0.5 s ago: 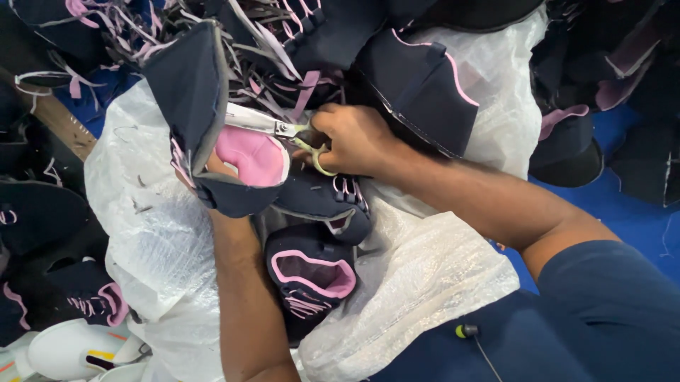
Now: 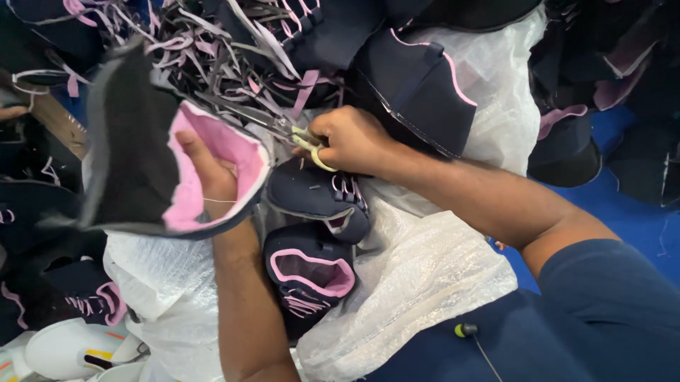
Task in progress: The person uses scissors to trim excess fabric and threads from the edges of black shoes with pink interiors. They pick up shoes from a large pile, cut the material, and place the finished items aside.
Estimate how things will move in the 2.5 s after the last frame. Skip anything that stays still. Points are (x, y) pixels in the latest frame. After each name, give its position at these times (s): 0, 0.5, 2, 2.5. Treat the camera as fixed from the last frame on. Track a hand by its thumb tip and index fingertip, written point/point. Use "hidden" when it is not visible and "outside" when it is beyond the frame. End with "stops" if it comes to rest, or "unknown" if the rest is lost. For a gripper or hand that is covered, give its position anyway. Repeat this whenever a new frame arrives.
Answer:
black shoe upper with pink lining: (168, 154) (124, 161) (126, 149) (125, 139)
left hand: (181, 133)/(198, 92) (199, 132)/(208, 110) (204, 128)/(232, 120) (203, 134)/(215, 121)

